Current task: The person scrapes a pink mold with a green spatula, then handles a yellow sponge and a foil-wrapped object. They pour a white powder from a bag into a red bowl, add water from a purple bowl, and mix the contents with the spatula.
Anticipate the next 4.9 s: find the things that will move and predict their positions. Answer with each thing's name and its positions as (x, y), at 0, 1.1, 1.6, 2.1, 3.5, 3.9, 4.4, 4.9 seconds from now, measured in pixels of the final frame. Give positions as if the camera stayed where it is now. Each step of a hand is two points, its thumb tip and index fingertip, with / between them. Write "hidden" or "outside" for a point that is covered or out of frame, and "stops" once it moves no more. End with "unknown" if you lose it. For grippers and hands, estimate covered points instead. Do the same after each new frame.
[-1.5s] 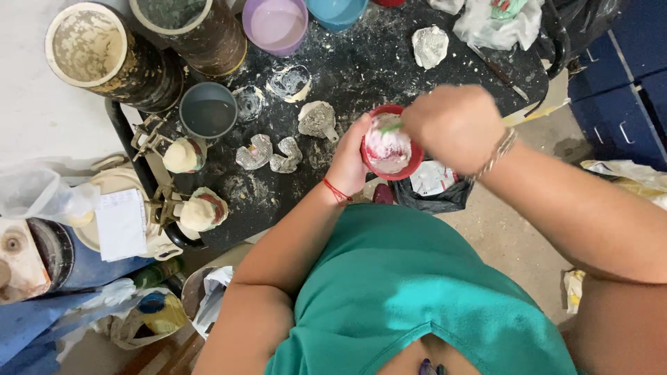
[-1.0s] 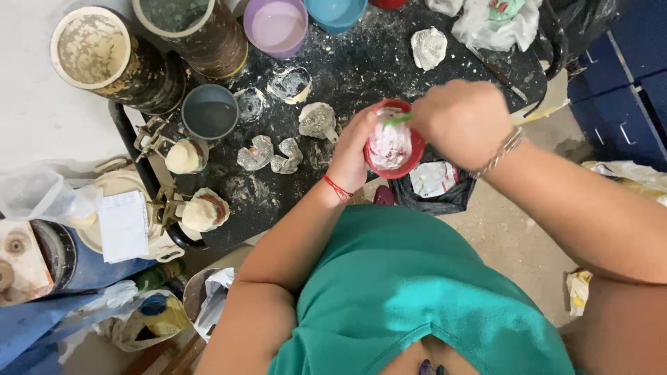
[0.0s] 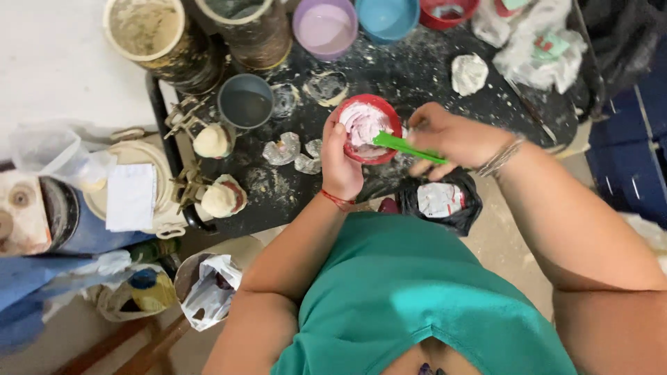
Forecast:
red mixing bowl with pink paste: (368, 129) (343, 140) (359, 142) (355, 143) (328, 161) (317, 162) (377, 147) (411, 140)
green spatula: (404, 148) (384, 157) (397, 164) (396, 164) (366, 177) (358, 174) (384, 155) (423, 159)
purple bowl: (325, 26) (380, 73) (403, 87) (398, 88) (327, 37) (323, 28) stops
left hand: (340, 124)/(345, 106) (307, 138)/(324, 118) (326, 136)/(343, 116) (324, 137)/(339, 118) (290, 155)/(306, 136) (279, 159)/(295, 140) (343, 137)/(364, 112) (387, 115)/(412, 101)
right hand: (405, 137)/(410, 125) (406, 114)/(419, 97) (424, 128)/(442, 111) (421, 125)/(436, 110) (334, 69)/(344, 63) (333, 70)/(343, 45) (412, 155)/(407, 152) (447, 160)/(448, 159)

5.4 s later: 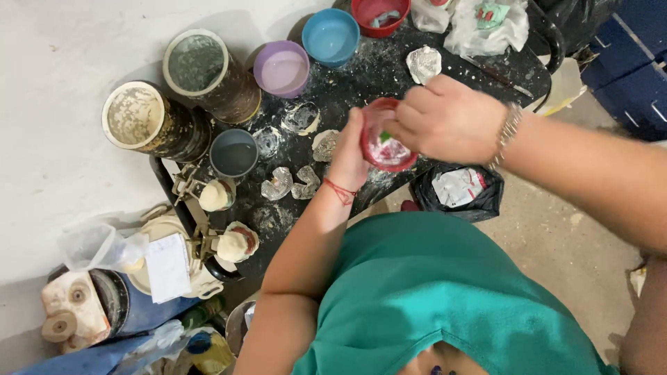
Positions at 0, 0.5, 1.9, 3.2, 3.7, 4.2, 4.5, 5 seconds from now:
red mixing bowl with pink paste: (389, 135) (371, 139) (377, 147) (365, 148) (366, 137) (370, 131) (375, 134) (387, 128)
green spatula: (386, 136) (401, 160) (399, 121) (379, 177) (377, 158) (379, 153) (409, 106) (417, 107)
left hand: (360, 108)/(391, 104) (355, 125)/(353, 116) (355, 141)/(361, 112) (339, 142)/(334, 128) (352, 125)/(339, 116) (359, 124)/(349, 99) (368, 135)/(362, 104) (382, 146)/(374, 89)
right hand: (402, 127)/(401, 126) (406, 171)/(414, 167) (414, 124)/(410, 112) (387, 183)/(386, 194) (399, 176)/(387, 158) (399, 165)/(387, 150) (420, 116)/(416, 103) (432, 104)/(430, 98)

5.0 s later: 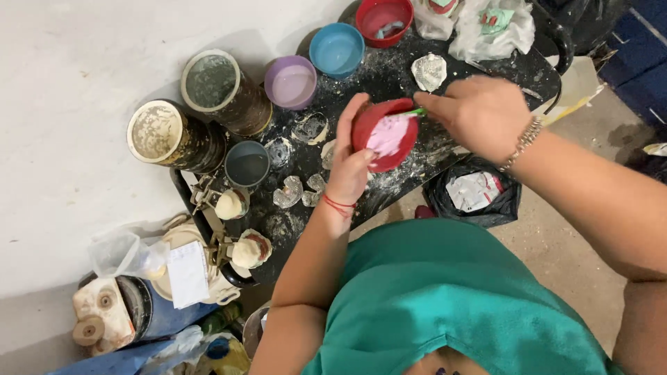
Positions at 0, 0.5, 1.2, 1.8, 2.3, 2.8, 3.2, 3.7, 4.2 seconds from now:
red mixing bowl with pink paste: (385, 134) (365, 141) (377, 134) (382, 136) (394, 142) (411, 146) (374, 147) (392, 135) (398, 133)
green spatula: (415, 112) (400, 144) (389, 146) (393, 159) (409, 121) (420, 117) (396, 172) (425, 132) (428, 141)
left hand: (379, 152)/(371, 98) (353, 137)/(338, 123) (353, 127)/(345, 113) (379, 136)/(364, 104) (392, 127)/(391, 105) (395, 130)/(390, 117) (347, 153)/(344, 122) (350, 118)/(378, 107) (375, 118)/(379, 107)
right hand: (429, 109)/(427, 104) (405, 155)/(407, 144) (416, 162)/(405, 149) (408, 177)/(400, 154) (434, 126)/(413, 102) (447, 104)/(420, 101) (398, 182)/(397, 171) (459, 127)/(430, 125) (441, 149)/(437, 151)

